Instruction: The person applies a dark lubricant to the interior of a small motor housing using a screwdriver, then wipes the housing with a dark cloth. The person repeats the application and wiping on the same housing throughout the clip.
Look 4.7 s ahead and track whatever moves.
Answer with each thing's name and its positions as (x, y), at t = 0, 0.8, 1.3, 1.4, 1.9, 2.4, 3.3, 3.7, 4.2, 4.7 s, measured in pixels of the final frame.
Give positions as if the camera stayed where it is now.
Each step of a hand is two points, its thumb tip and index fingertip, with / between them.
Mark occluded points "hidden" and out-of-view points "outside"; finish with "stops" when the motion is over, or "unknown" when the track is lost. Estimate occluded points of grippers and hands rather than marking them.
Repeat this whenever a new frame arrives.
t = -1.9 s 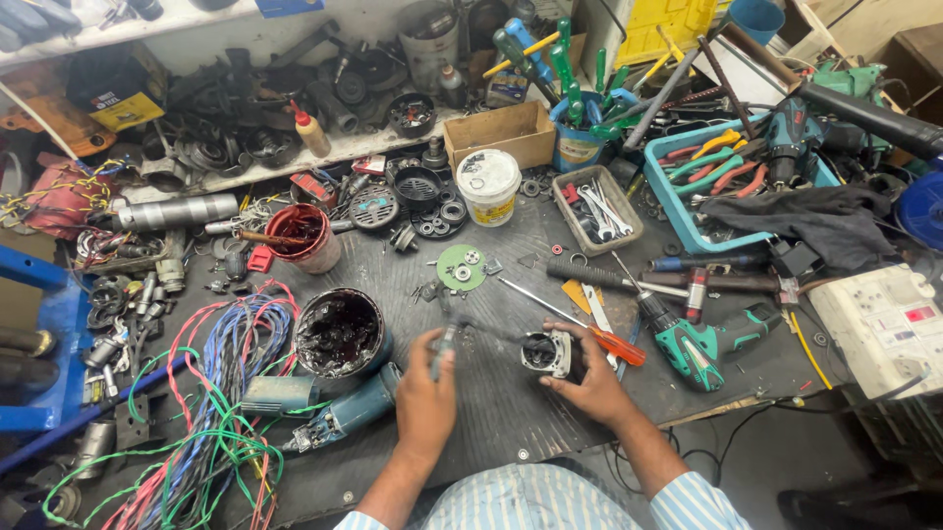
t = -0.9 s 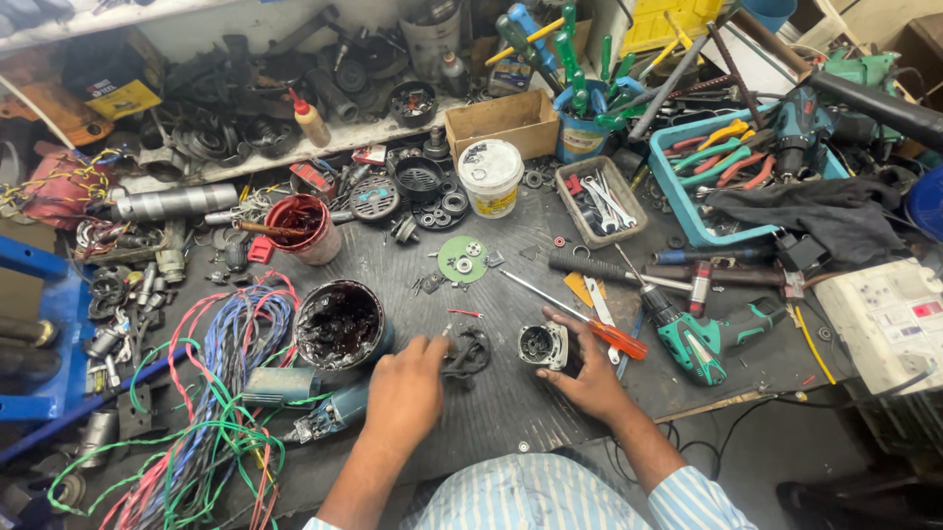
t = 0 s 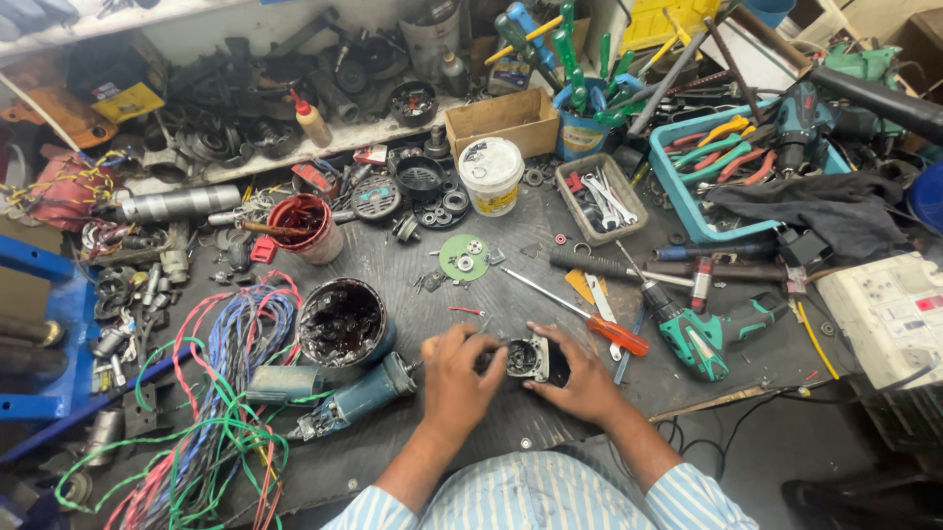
small metal motor housing: (528, 358) (521, 364) (523, 362) (522, 361) (524, 363) (524, 363) (526, 363) (523, 361) (530, 360) (544, 379)
small thin metal screwdriver: hidden hidden (499, 372) (505, 373) hidden hidden (508, 365) (513, 373) (506, 377) (488, 354)
greasy dark cloth strip: (466, 353) (466, 353) (466, 353) (466, 353) (473, 354) (469, 354) (464, 352) (468, 354) (466, 355) (512, 341)
left hand: (504, 356)/(495, 347) (494, 380)/(492, 364) (501, 382)/(496, 369) (504, 385)/(504, 368) (511, 384)/(510, 367) (511, 381)/(511, 366) (516, 372)/(510, 359) (506, 378)/(504, 365) (505, 388)/(501, 371) (487, 365)/(487, 352)
right hand: (529, 391)/(536, 328) (524, 392)/(537, 338) (524, 390)/(534, 333) (524, 390)/(534, 333) (527, 389)/(533, 335) (528, 389)/(531, 333) (528, 384)/(530, 334) (525, 392)/(530, 330) (533, 389)/(534, 326) (558, 374)/(527, 350)

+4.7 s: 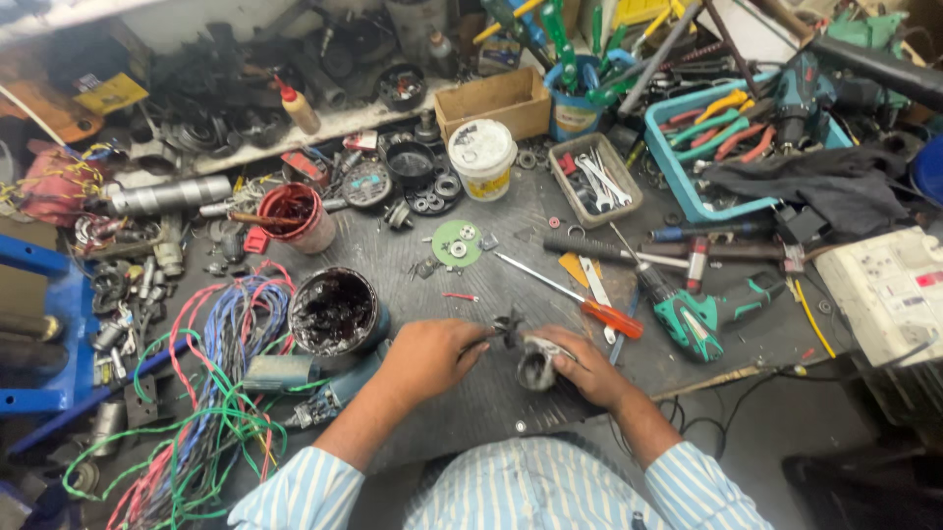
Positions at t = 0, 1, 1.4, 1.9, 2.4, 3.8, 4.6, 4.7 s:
small metal motor housing: (539, 364) (544, 344) (546, 352) (538, 364) (540, 325) (534, 325) (514, 339) (514, 338)
small thin metal screwdriver: (483, 340) (504, 350) (505, 368) (505, 388) (444, 333) hidden (444, 393) (444, 382)
greasy dark cloth strip: (507, 327) (528, 347) (531, 361) (471, 344) (466, 319) (464, 336) stops
left hand: (482, 351)/(482, 338) (487, 370)/(500, 352) (494, 374)/(516, 357) (512, 391)/(522, 383) (442, 337)/(450, 317) (449, 391)/(450, 371) (440, 424)/(453, 403) (445, 413)/(451, 394)
right hand: (553, 358)/(523, 335) (557, 349)/(535, 314) (543, 359)/(528, 320) (537, 392)/(523, 331) (543, 345)/(562, 287) (529, 354)/(551, 296) (520, 363)/(530, 304) (521, 363)/(530, 304)

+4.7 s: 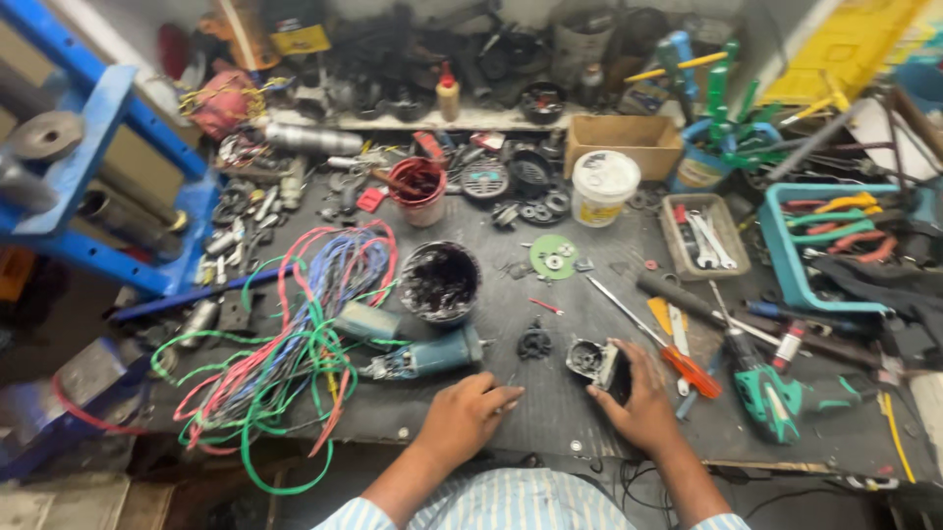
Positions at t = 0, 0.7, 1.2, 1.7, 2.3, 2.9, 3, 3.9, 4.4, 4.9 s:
small metal motor housing: (592, 362) (592, 360) (590, 357) (599, 355) (608, 358) stops
large dark cloth: (884, 291) (884, 291) (884, 291) (884, 291) (884, 291) (884, 291) (884, 291) (812, 414) (722, 406) (722, 390)
left hand: (504, 412)/(515, 396) (498, 452)/(491, 400) (502, 436)/(496, 424) (522, 462)/(527, 416) (519, 446)/(516, 416) (523, 437)/(526, 415) (533, 426)/(536, 406) (759, 423)/(760, 345) (689, 398)/(673, 371) (711, 382)/(707, 340)
right hand: (588, 389)/(615, 335) (594, 389)/(636, 331) (594, 381)/(643, 324) (599, 379)/(656, 329) (601, 383)/(651, 336) (769, 331)/(821, 314) (885, 307)/(927, 298) (894, 355)/(876, 335) (800, 428)/(790, 411) (805, 386)/(787, 372)

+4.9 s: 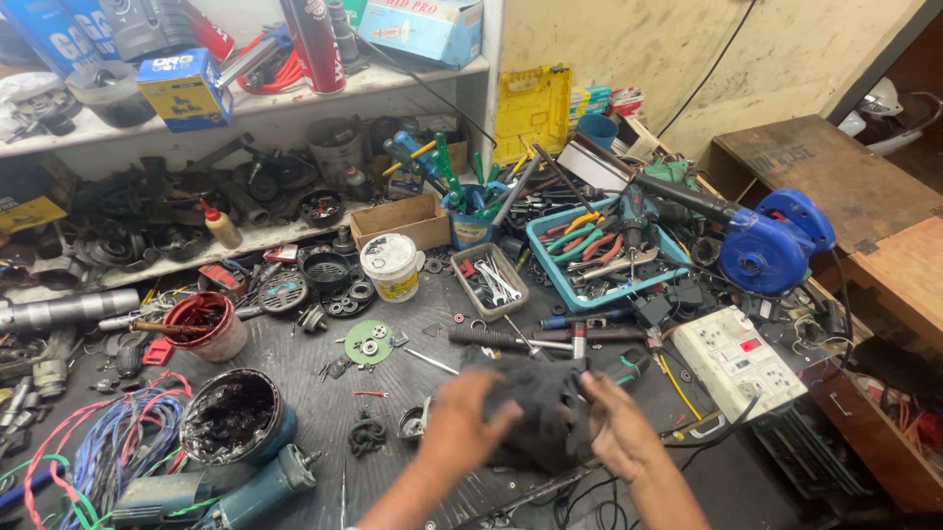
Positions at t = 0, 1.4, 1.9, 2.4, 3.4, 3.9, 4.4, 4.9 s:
large dark cloth: (538, 408) (479, 438) (533, 478) (581, 313) (575, 358) stops
small dark cloth strip: hidden (567, 365) (605, 330) (642, 297) (469, 454) (375, 441) (406, 439) (392, 446)
left hand: (511, 407)/(494, 371) (581, 395)/(562, 420) (579, 418)/(563, 416) (586, 293)/(599, 251) (449, 457)/(472, 450) (388, 440)/(386, 429) (383, 468)/(408, 442) (382, 464)/(381, 444)
right hand: (588, 378)/(577, 371) (547, 288)/(555, 302) (627, 226)/(621, 254) (679, 281)/(626, 276) (478, 470)/(470, 453) (427, 465)/(443, 383) (435, 458)/(439, 395) (421, 488)/(436, 412)

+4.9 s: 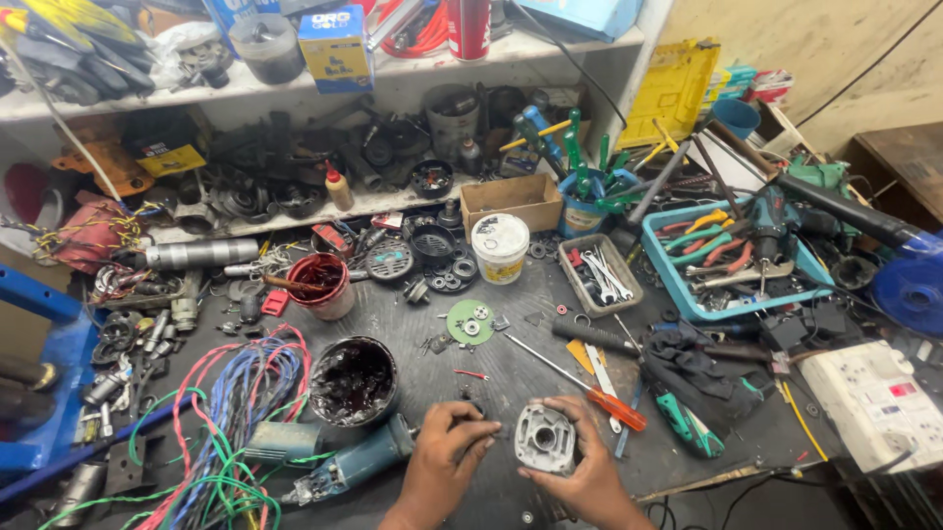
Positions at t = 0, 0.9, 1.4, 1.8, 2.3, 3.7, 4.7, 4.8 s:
small metal motor housing: (545, 437) (556, 419) (550, 405) (561, 407) (537, 425) (566, 398) stops
large dark cloth: (695, 375) (695, 375) (695, 375) (695, 375) (695, 375) (563, 464) (534, 392) (527, 394)
left hand: (489, 447)/(491, 428) outside/(555, 501) (620, 485)/(573, 474) (508, 394)/(533, 436) (510, 407)/(520, 456) (484, 476)/(520, 515) (544, 397)/(528, 374) (538, 391)/(529, 376)
right hand: (524, 477)/(545, 404) (539, 448)/(555, 390) (544, 437)/(552, 388) (543, 418)/(568, 380) (517, 442)/(539, 397) (603, 490)/(625, 488) (656, 420)/(543, 406) (664, 416)/(543, 405)

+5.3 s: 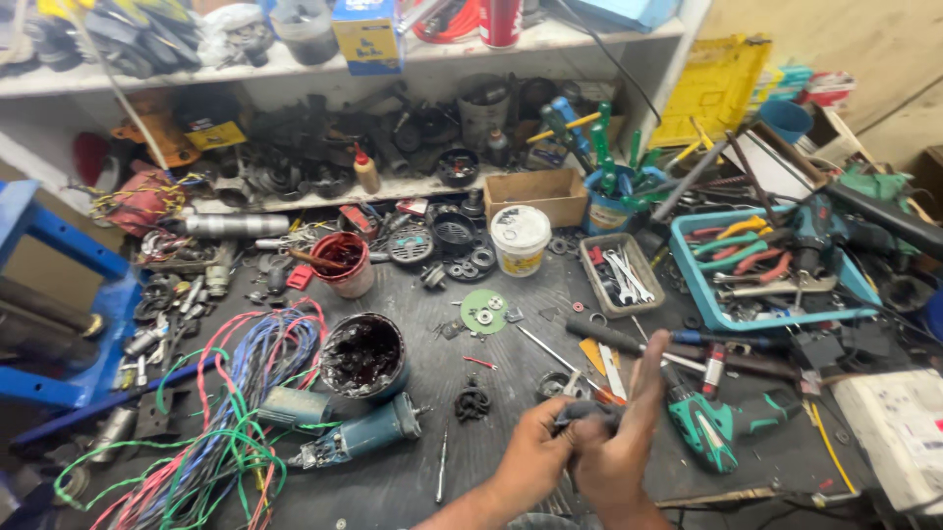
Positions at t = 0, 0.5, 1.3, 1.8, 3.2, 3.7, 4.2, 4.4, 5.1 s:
small metal motor housing: (561, 389) (561, 389) (572, 382) (586, 403) (558, 408) (549, 396) (551, 395) (560, 415) (518, 446)
small thin metal screwdriver: (442, 467) (442, 467) (442, 467) (442, 467) (442, 467) (450, 449) (457, 434) (505, 422) (489, 448)
large dark cloth: (585, 417) (460, 325) (426, 336) stops
small dark cloth strip: hidden (549, 426) (549, 426) hidden (537, 414) (539, 406) (551, 408) (564, 427) (551, 471)
left hand: (589, 424)/(598, 419) (459, 340)/(454, 326) (499, 426)/(505, 393) (529, 429)/(541, 423) (549, 424)/(532, 410) (490, 442)/(498, 417) (459, 464)/(448, 441) (498, 461)/(502, 433) (504, 483)/(516, 456)
right hand: (588, 412)/(639, 354) (577, 401)/(614, 352) (574, 416)/(597, 367) (586, 452)/(607, 390) (543, 452)/(572, 416) (541, 439)/(572, 388) (571, 429)/(568, 380) (608, 408)/(565, 394) (597, 433)/(542, 423)

